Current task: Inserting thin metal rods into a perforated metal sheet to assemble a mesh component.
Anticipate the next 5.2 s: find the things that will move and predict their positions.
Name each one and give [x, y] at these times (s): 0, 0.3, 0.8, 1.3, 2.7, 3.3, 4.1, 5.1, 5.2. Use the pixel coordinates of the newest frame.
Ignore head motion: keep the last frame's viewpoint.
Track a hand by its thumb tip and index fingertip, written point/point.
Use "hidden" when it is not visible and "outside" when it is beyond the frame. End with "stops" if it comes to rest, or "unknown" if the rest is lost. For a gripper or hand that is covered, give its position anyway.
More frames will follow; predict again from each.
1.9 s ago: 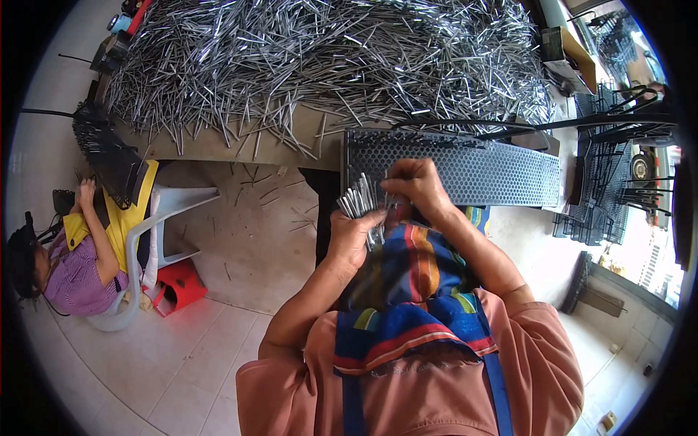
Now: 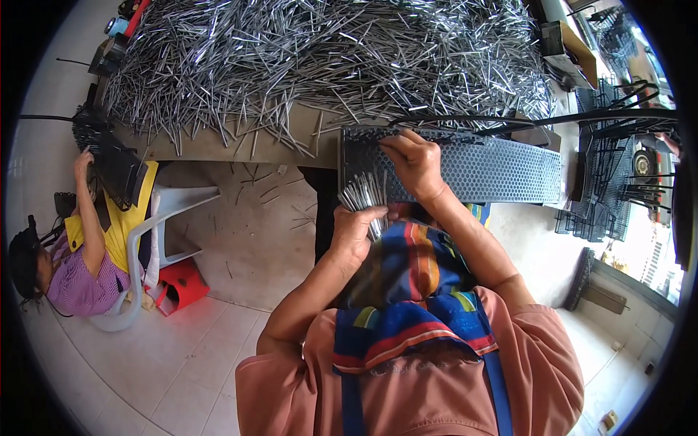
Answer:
bundle of thin metal rods: [366, 202] [370, 200] [370, 197] [373, 195] [383, 191] [385, 190] [388, 192] [394, 214] [399, 224]
left hand: [385, 209]/[383, 194] [388, 205]/[385, 188] [388, 204]/[388, 196] [391, 201]/[391, 193] [400, 199]/[400, 189] [402, 200]/[403, 190] [403, 202]/[404, 191] [408, 225]/[410, 215] [409, 235]/[413, 226]
right hand: [387, 149]/[389, 142] [392, 178]/[394, 178] [410, 138]/[412, 132] [404, 144]/[406, 136] [430, 142]/[431, 137] [415, 150]/[416, 135] [412, 143]/[413, 136] [441, 144]/[443, 139] [439, 146]/[441, 140]

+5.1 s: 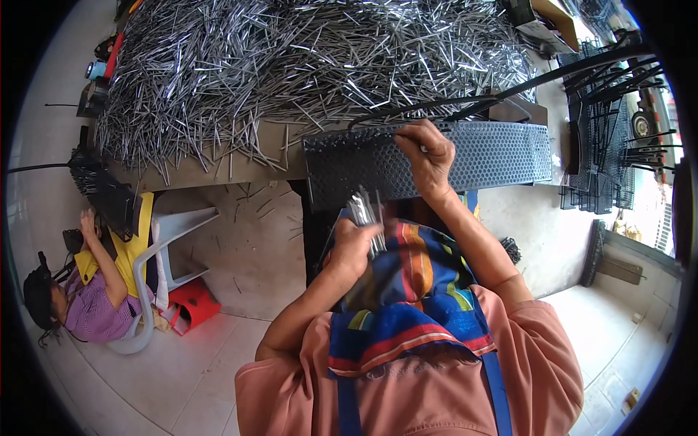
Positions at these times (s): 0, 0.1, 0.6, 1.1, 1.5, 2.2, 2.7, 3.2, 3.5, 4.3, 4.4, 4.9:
bundle of thin metal rods: [368, 216] [375, 226] [371, 203] [372, 202] [372, 200] [384, 221] [370, 201] [382, 197] [399, 193] [398, 189] [399, 186] [413, 189]
left hand: [383, 225]/[385, 215] [386, 236]/[389, 226] [386, 210]/[387, 201] [388, 208]/[388, 199] [390, 207]/[389, 196] [397, 232]/[399, 219] [388, 210]/[388, 201] [401, 201]/[402, 195] [413, 204]/[413, 193] [416, 195]/[415, 186] [416, 194]/[415, 185] [425, 199]/[429, 189]
right hand: [401, 138]/[402, 133] [400, 141]/[400, 134] [400, 137]/[399, 132] [395, 140]/[395, 135] [394, 148]/[392, 134] [396, 150]/[398, 137] [385, 147]/[387, 140] [426, 170]/[428, 172] [445, 134]/[451, 129] [427, 127]/[428, 120] [429, 129]/[429, 119] [435, 169]/[433, 167]

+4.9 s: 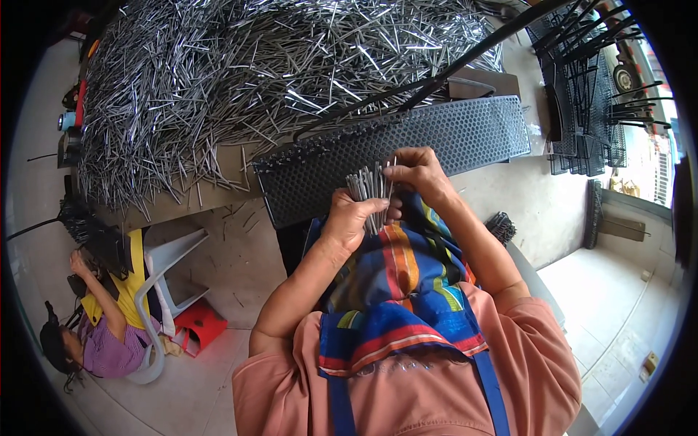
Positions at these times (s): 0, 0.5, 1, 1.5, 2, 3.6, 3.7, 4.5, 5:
bundle of thin metal rods: [371, 191] [370, 221] [359, 206] [360, 201] [357, 197] [339, 202] [339, 202] [339, 207] [341, 201]
left hand: [385, 199]/[388, 188] [380, 231]/[386, 218] [374, 214]/[377, 204] [376, 209]/[377, 199] [375, 203]/[375, 193] [355, 206]/[355, 196] stops
right hand: [391, 166]/[390, 164] [411, 127]/[412, 121] [408, 124]/[410, 116] [405, 124]/[405, 117] [396, 121]/[395, 114] [351, 145]/[351, 137] [351, 145]/[350, 136] [382, 138]/[382, 135] [369, 139]/[368, 131]

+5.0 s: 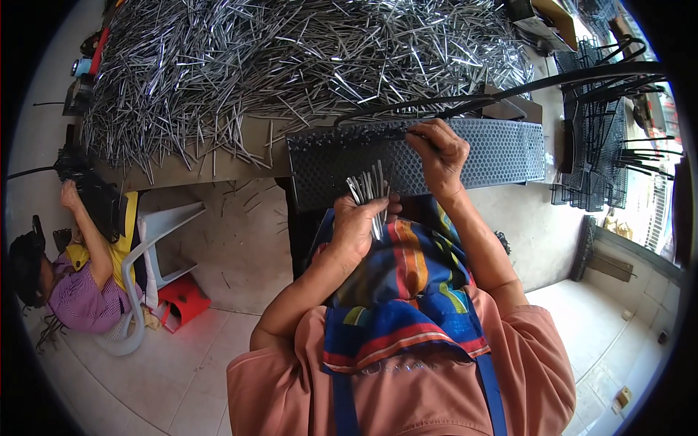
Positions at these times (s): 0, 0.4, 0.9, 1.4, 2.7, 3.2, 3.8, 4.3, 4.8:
bundle of thin metal rods: [370, 194] [370, 194] [371, 188] [376, 192] [377, 201] [377, 199] [371, 200] [344, 224] [313, 210]
left hand: [387, 200]/[388, 190] [388, 201]/[389, 191] [388, 194]/[390, 184] [392, 194]/[395, 183] [390, 205]/[395, 194] [390, 207]/[393, 196] [385, 207]/[388, 193] [353, 232]/[358, 222] [328, 215]/[327, 204]
right hand: [410, 138]/[412, 131] [406, 140]/[408, 133] [406, 142]/[406, 132] [419, 146]/[418, 146] [441, 135]/[444, 130] [426, 137]/[429, 130] [396, 176]/[400, 174] [334, 152]/[333, 147] [315, 147]/[314, 140]

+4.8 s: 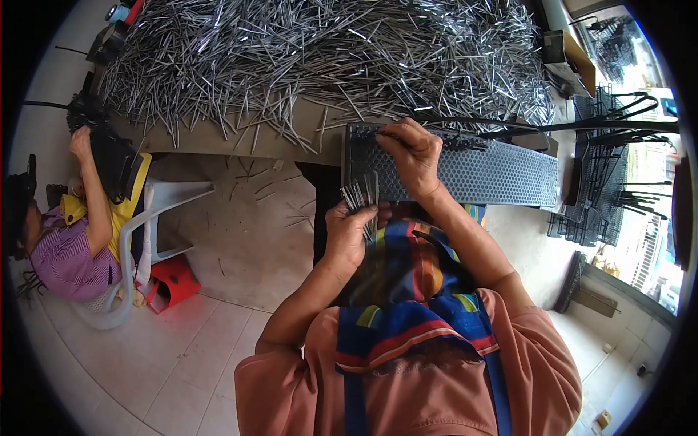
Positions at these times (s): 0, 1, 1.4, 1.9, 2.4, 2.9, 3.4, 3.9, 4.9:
bundle of thin metal rods: [362, 202] [352, 205] [359, 201] [355, 194] [357, 196] [358, 203] [372, 216] [375, 199] [376, 197]
left hand: [377, 209]/[377, 198] [365, 209]/[362, 200] [371, 210]/[370, 199] [367, 200]/[364, 189] [371, 201]/[369, 191] [373, 201]/[375, 196] [381, 223]/[386, 216] [385, 201]/[388, 195] [388, 200]/[390, 191]
right hand: [382, 140]/[384, 133] [384, 177]/[384, 168] [377, 148]/[377, 141] [362, 149]/[361, 143] [361, 144]/[362, 141] [395, 160]/[395, 158] [388, 150]/[390, 142] [385, 177]/[391, 173] [398, 150]/[400, 141]

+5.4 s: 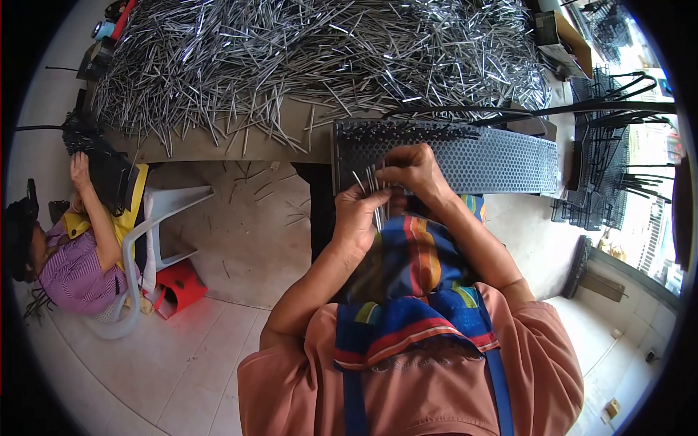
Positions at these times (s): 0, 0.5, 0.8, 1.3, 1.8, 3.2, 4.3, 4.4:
bundle of thin metal rods: [373, 191] [370, 189] [375, 188] [384, 185] [391, 193] [381, 194] [415, 188] [424, 170]
left hand: [386, 190]/[386, 180] [380, 190]/[384, 181] [384, 191]/[386, 183] [388, 187]/[390, 182] [397, 195]/[404, 190] [387, 190]/[394, 186] [412, 187]/[416, 187] [405, 183]/[408, 182]
right hand: [382, 169]/[385, 165] [405, 139]/[408, 134] [400, 140]/[402, 133] [401, 148]/[401, 138] [397, 177]/[398, 175] [430, 140]/[430, 139] [415, 169]/[417, 169] [432, 153]/[434, 153]

